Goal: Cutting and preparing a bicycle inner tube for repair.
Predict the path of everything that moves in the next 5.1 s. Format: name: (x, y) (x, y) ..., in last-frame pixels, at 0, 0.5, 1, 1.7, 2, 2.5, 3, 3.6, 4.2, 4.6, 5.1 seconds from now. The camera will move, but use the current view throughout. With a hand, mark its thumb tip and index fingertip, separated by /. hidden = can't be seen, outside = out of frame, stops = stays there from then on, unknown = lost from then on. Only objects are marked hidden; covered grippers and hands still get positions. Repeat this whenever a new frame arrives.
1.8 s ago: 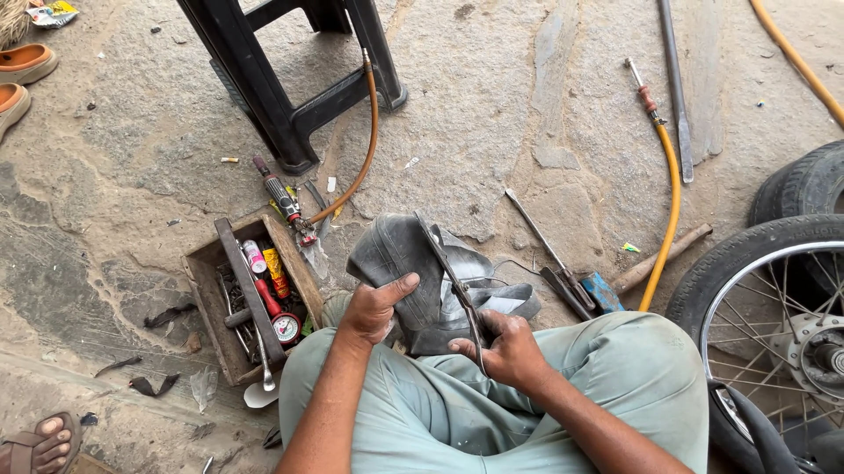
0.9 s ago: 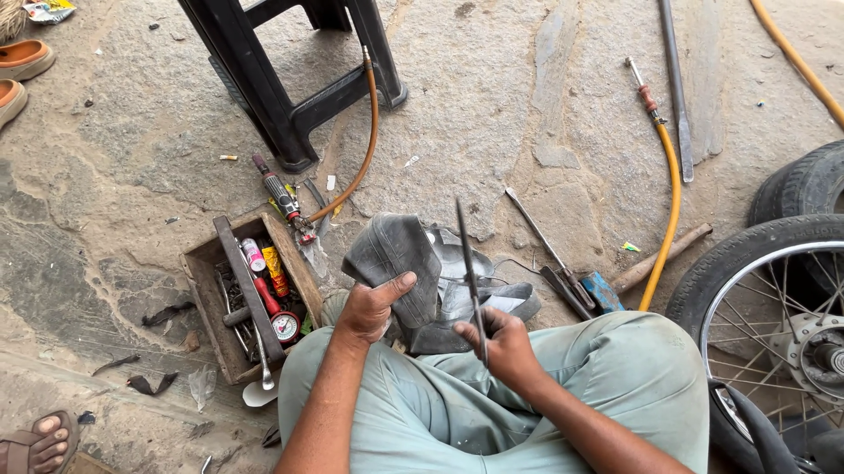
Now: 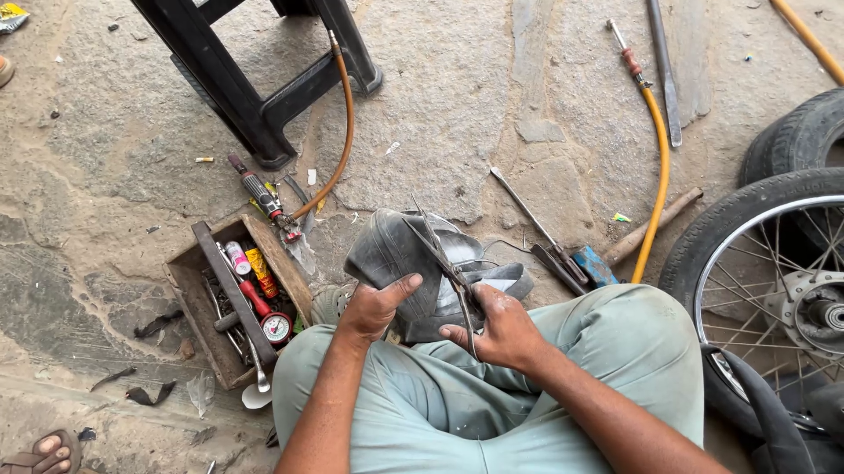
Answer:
large metal scissors: (456, 279) (457, 278) (456, 277) (453, 272) (476, 254) (527, 250) (513, 239) (511, 247) (521, 253) (520, 238) (521, 241)
grey rubber inner tube: (419, 274) (420, 273) (420, 273) (417, 273) (420, 269) (408, 143) (401, 1) (448, 187) (452, 147) (474, 146) (474, 146)
thin rubber strip: hidden hidden hidden hidden hidden hidden (419, 252) (419, 252) (419, 252) (389, 214) (421, 196)
left hand: (417, 280)/(418, 253) (417, 281)/(420, 255) (419, 280)/(421, 254) (416, 278)/(419, 254) (407, 276)/(413, 257) (341, 21)/outside (351, 35)/(353, 14) (425, 97)/(431, 89) (400, 186)/(393, 152) (392, 216)/(381, 231) (399, 177)/(396, 180)
right hand: (443, 334)/(471, 301) (447, 338)/(473, 297) (442, 340)/(476, 313) (445, 326)/(470, 328) (462, 284)/(468, 295) (510, 240)/(510, 250) (495, 238)/(494, 247) (500, 232)/(498, 242) (505, 237)/(504, 247) stops

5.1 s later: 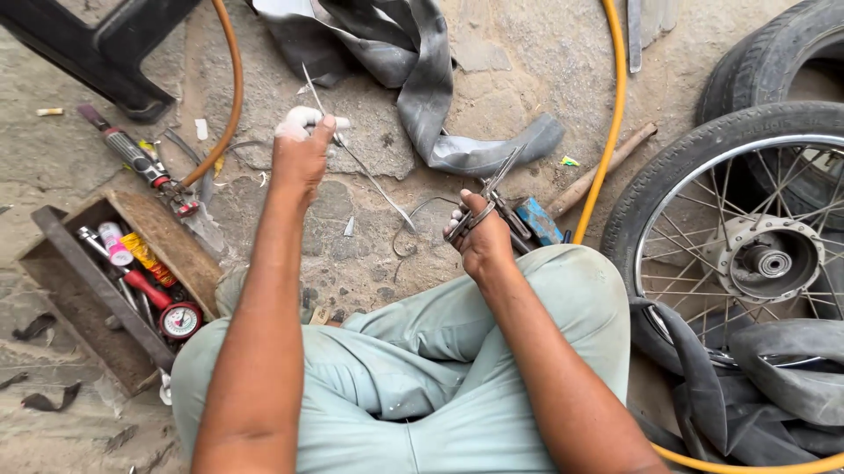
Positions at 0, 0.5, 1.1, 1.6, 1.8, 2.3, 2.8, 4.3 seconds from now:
large metal scissors: (485, 196) (485, 179) (488, 187) (497, 189) (504, 188) (536, 178) (510, 165) (481, 169)
thin rubber strip: (353, 155) hidden (266, 309) (309, 225) (301, 240) (301, 240) (342, 215) (323, 54)
thin curly rubber strip: (406, 221) (370, 355) (322, 349) (367, 264) (352, 256) stops
left hand: (334, 120)/(331, 123) outside (214, 121)/(222, 105) (280, 170)/(267, 119) (329, 188)/(324, 165) (396, 166)/(400, 152) (326, 197)/(343, 194) (263, 10)/(261, 4)
right hand: (464, 193)/(464, 204) (460, 182)/(465, 192) (467, 177)/(468, 188) (476, 181)/(478, 191) (482, 180)/(485, 190) (506, 178)/(509, 183) (487, 178)/(488, 184) (457, 188)/(462, 197)

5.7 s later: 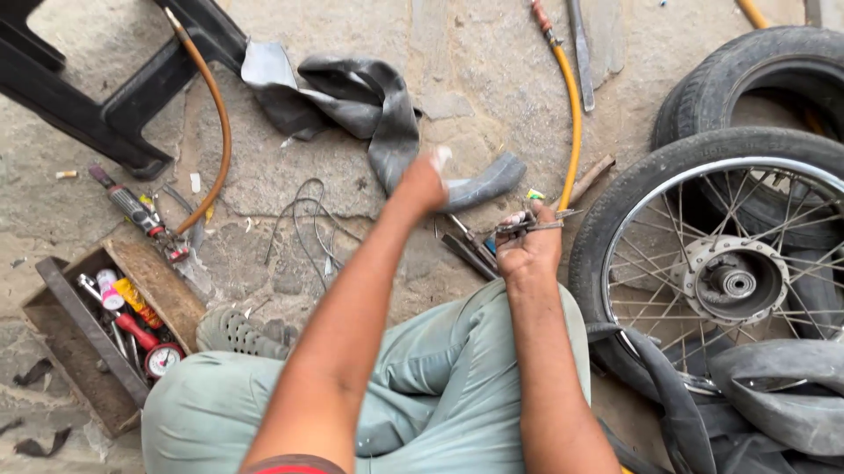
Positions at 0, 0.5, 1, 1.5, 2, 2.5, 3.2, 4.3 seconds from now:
large metal scissors: (530, 222) (517, 218) (381, 249) (392, 231) (386, 251) (370, 280) (422, 246) (404, 256)
grey rubber inner tube: (390, 125) (368, 212) (336, 276) (328, 272) (325, 282) (339, 292) (353, 274) (323, 252)
left hand: (434, 187)/(435, 160) (346, 284)/(359, 245) (320, 302)/(321, 267) (273, 312)/(291, 267) (296, 324)/(299, 266) (267, 278)/(279, 261) (306, 307)/(335, 257) (277, 264)/(302, 231)
right hand: (535, 201)/(531, 212) (518, 195)/(513, 208) (372, 336)/(353, 294) (377, 329)/(361, 291) (369, 362)/(356, 302) (380, 368)/(351, 314) (404, 323)/(389, 296) (393, 325)/(374, 289)

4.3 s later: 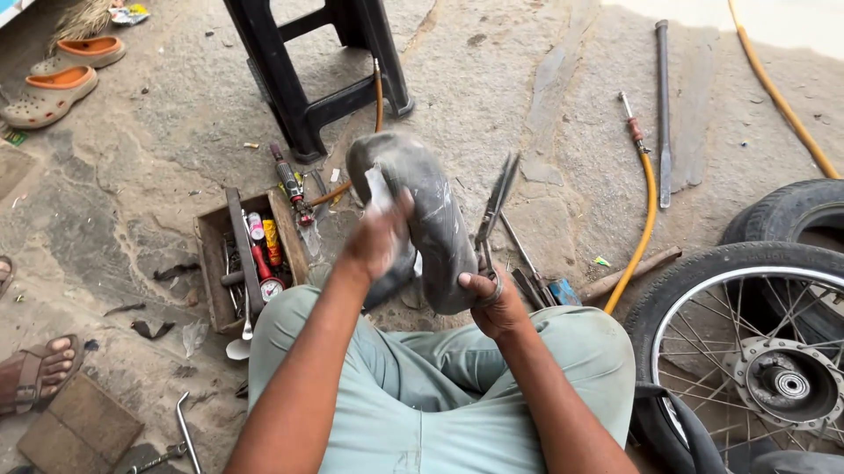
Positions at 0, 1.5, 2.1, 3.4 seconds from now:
large metal scissors: (485, 230) (501, 230) (495, 237) (472, 322)
grey rubber inner tube: (425, 217) (439, 254) (444, 259) (416, 203)
left hand: (408, 200)/(423, 190) (433, 214)/(441, 213) (427, 228)/(433, 204) (442, 221)/(430, 176)
right hand: (466, 277)/(453, 254) (488, 264)/(474, 251) (486, 281)/(472, 262) (468, 391)/(471, 378)

